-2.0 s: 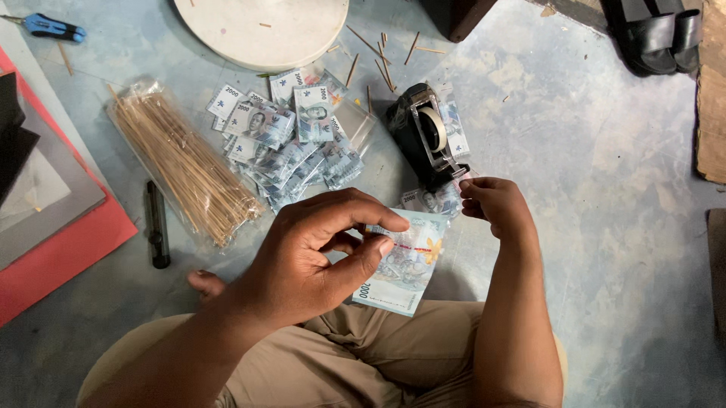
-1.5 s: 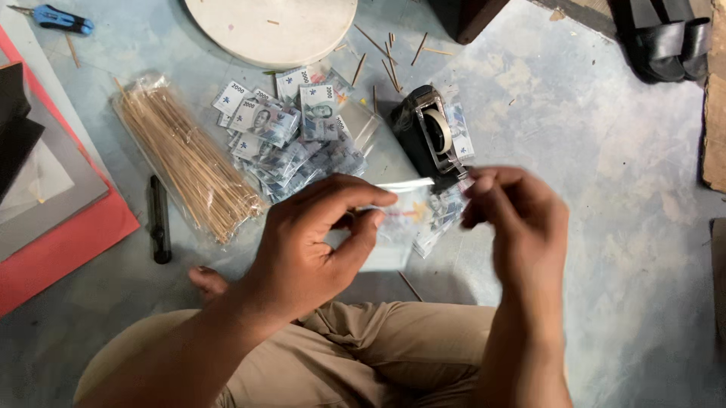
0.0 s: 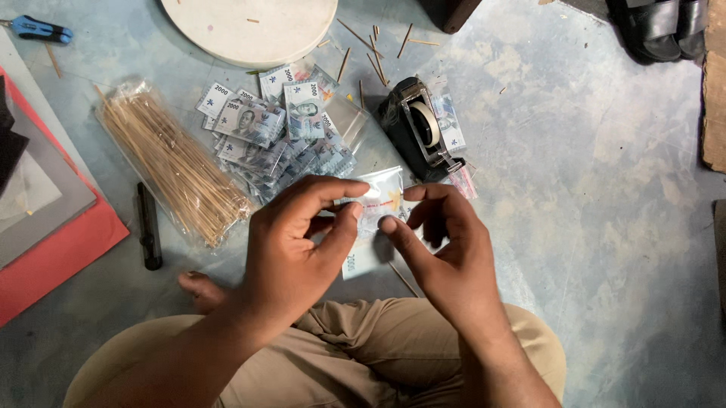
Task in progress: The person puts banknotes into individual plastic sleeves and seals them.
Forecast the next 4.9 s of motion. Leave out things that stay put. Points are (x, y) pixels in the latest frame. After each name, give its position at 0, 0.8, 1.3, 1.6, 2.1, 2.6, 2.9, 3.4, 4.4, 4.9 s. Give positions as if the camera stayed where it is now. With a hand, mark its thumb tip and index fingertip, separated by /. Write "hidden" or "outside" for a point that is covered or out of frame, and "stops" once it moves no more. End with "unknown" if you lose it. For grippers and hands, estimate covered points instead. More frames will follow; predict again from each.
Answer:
2000 banknote in clear plastic sleeve: (372, 222) (360, 236) (386, 192) (378, 187) (288, 128) (286, 149) stops
2000 banknote in clear plastic sleeve: hidden hidden hidden hidden (437, 198) (466, 201) (442, 184) (375, 236) (367, 240) (366, 232)
left hand: (354, 205)/(361, 190) (365, 216)/(355, 161) (366, 211)/(395, 218) (335, 181)/(334, 135) (267, 126)/(229, 116) (215, 105)/(199, 99) (374, 203)/(359, 168) (365, 193)/(370, 183) (374, 206)/(379, 207) (362, 198)/(361, 217)
right hand: (387, 220)/(406, 202) (367, 239)/(385, 237) (394, 221)/(401, 221) (388, 212)/(399, 212) (414, 198)/(457, 203) (474, 202)/(500, 198) (441, 180)/(445, 170) (376, 231)/(384, 205) (410, 196)/(416, 195) (406, 208)/(415, 173)

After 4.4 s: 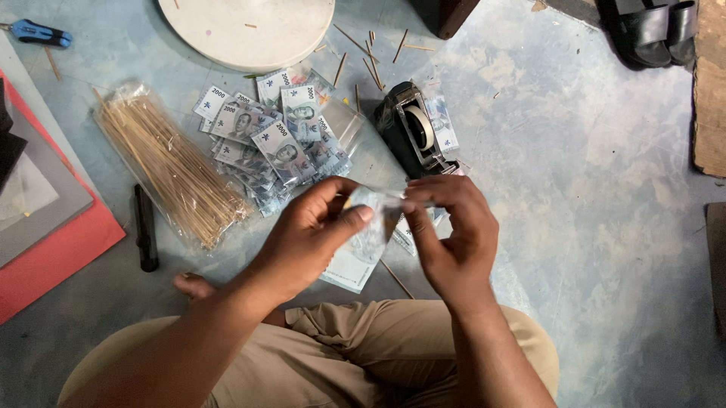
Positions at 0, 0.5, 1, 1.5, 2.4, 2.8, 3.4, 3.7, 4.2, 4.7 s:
2000 banknote in clear plastic sleeve: (361, 241) (359, 234) (363, 242) (361, 237) (342, 222) (350, 214) (364, 208) (364, 224) (298, 159) (275, 145)
2000 banknote in clear plastic sleeve: hidden hidden hidden (411, 211) (411, 211) (411, 211) (411, 211) (411, 211) (411, 211) (433, 215)
left hand: (368, 208)/(373, 209) (356, 200)/(355, 218) (354, 213)/(367, 205) (350, 216)/(365, 203) (335, 202)/(350, 185) (337, 198)/(346, 186) (348, 210)/(360, 200) (349, 209)/(356, 198) (276, 136)/(285, 130) (314, 175)/(301, 136)
right hand: (404, 198)/(409, 198) (400, 210)/(408, 176) (398, 217)/(421, 172) (446, 157)/(445, 158) (462, 171)/(463, 173) (376, 230)/(375, 214) (371, 210)/(391, 188) (362, 216)/(379, 221) (440, 164)/(459, 165) (453, 210)/(463, 204)

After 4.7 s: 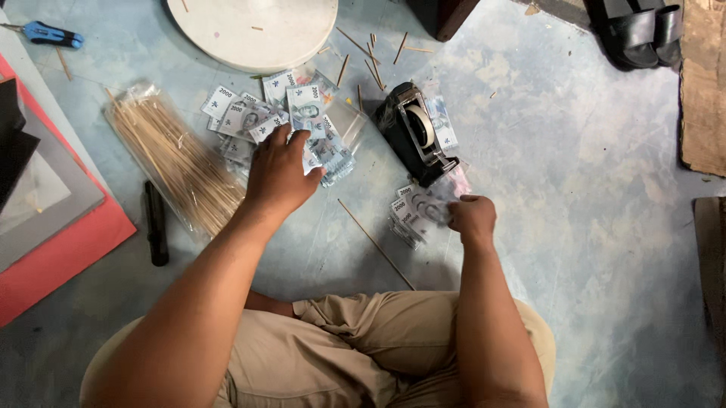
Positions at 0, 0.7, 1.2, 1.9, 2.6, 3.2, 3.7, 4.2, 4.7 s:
2000 banknote in clear plastic sleeve: (434, 207) (422, 225) (393, 212) (409, 191) (390, 225) (375, 223) (371, 216) (379, 190) (375, 194)
left hand: (319, 171)/(307, 134) (404, 224)/(424, 228) (353, 183)/(363, 204) (368, 201)/(373, 164) (364, 214)/(379, 201) (366, 217)/(382, 209) (366, 217)/(383, 210) (354, 197)/(371, 183) (350, 195)/(367, 183)
right hand: (452, 206)/(462, 200) (417, 202)/(436, 166) (399, 203)/(395, 207) (399, 201)/(417, 169) (438, 152)/(441, 152) (455, 178)/(453, 182) (464, 183)/(463, 186) (403, 207)/(398, 197) (459, 223)/(461, 212)

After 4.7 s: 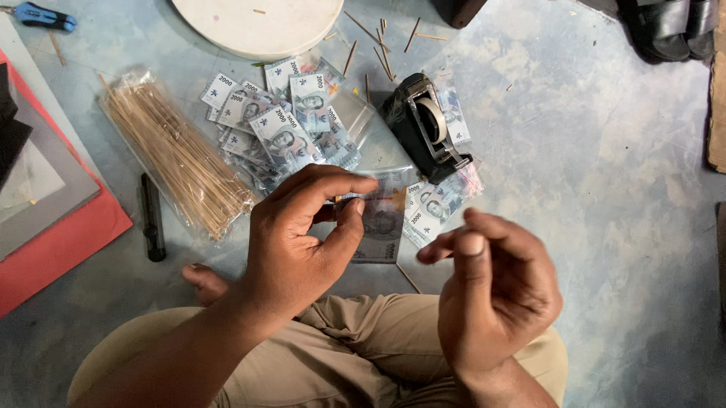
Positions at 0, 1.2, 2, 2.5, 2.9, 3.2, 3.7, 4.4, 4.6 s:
2000 banknote in clear plastic sleeve: (379, 218) (379, 220) (337, 161) (282, 128) stops
2000 banknote in clear plastic sleeve: (437, 207) hidden hidden (442, 203) (461, 201) (394, 228) (384, 237) stops
left hand: (352, 199)/(371, 187) (360, 201)/(368, 186) (306, 140)/(297, 131) (309, 175)/(296, 142) (384, 203)/(379, 166) (404, 207)/(411, 214) (378, 196)/(393, 197) (365, 204)/(376, 185) (362, 208)/(380, 204)
right hand: (474, 236)/(476, 222) (403, 207)/(425, 174) (405, 209)/(407, 183) (442, 194)/(473, 198) (467, 189)/(485, 175) (452, 191)/(456, 168) (425, 208)/(412, 214) (415, 209)/(431, 176) (472, 147)/(486, 134)

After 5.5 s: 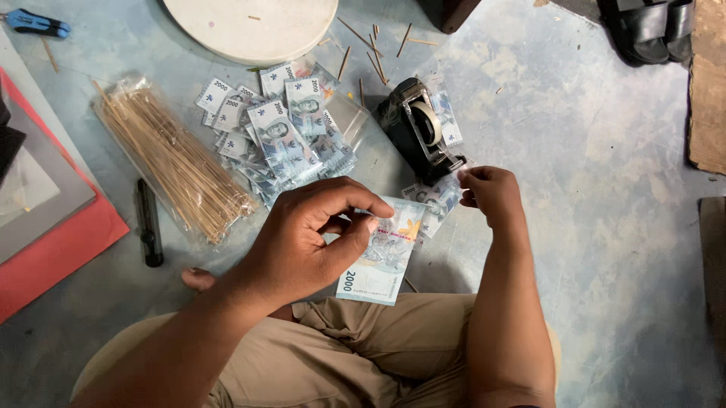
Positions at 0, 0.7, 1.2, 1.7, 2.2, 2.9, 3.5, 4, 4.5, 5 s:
2000 banknote in clear plastic sleeve: (381, 250) (386, 213) (385, 211) (384, 230) (381, 238) (388, 258) (375, 217) (379, 230) (388, 217) (367, 234)
left hand: (369, 217)/(386, 212) (360, 191)/(377, 183) (357, 197)/(373, 190) (363, 201)/(378, 192) (379, 218)/(377, 179) (393, 237)/(379, 188) (360, 187)/(351, 184) (374, 200)/(365, 198) (378, 212)/(382, 212) (368, 194)/(341, 229)
right hand: (459, 174)/(464, 178) (395, 214)/(410, 178) (381, 210)/(407, 187) (389, 210)/(405, 201) (399, 214)/(404, 200) (413, 206)/(416, 210) (393, 216)/(421, 204) (376, 219)/(388, 208) (392, 210)/(397, 208) (384, 217)/(385, 216)

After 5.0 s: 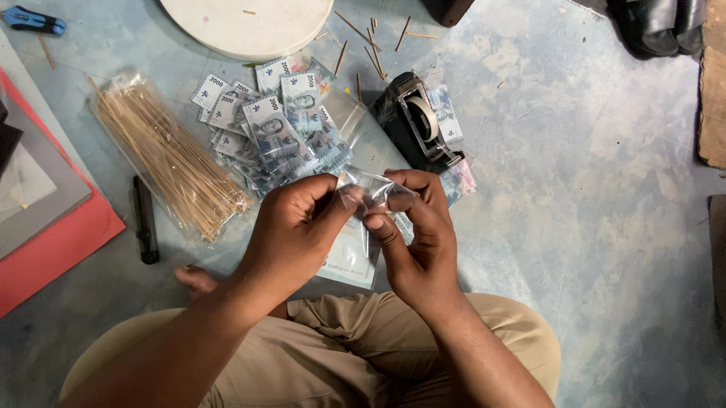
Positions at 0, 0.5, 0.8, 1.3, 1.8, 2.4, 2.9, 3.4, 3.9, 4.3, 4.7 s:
2000 banknote in clear plastic sleeve: (356, 232) (367, 194) (356, 182) (353, 171) (360, 222) (352, 223) (352, 222) (348, 226) (349, 227) (357, 220) (379, 208)
left hand: (357, 191)/(330, 227) (336, 171)/(339, 192) (321, 161)/(340, 154) (321, 165)/(343, 147) (361, 210)/(373, 194) (344, 190)/(359, 186) (352, 201)/(357, 184) (363, 204)/(360, 179) (358, 198)/(350, 184) (340, 176)/(336, 186) (355, 194)/(345, 164)
right hand: (373, 215)/(374, 214) (383, 224)/(389, 223) (376, 227)/(378, 228) (369, 222)/(363, 223) (383, 207)/(385, 213) (364, 219)/(372, 215) (363, 222)/(398, 208) (359, 224)/(401, 213) (353, 221)/(368, 238) (362, 219)/(371, 226) (388, 205)/(398, 213)

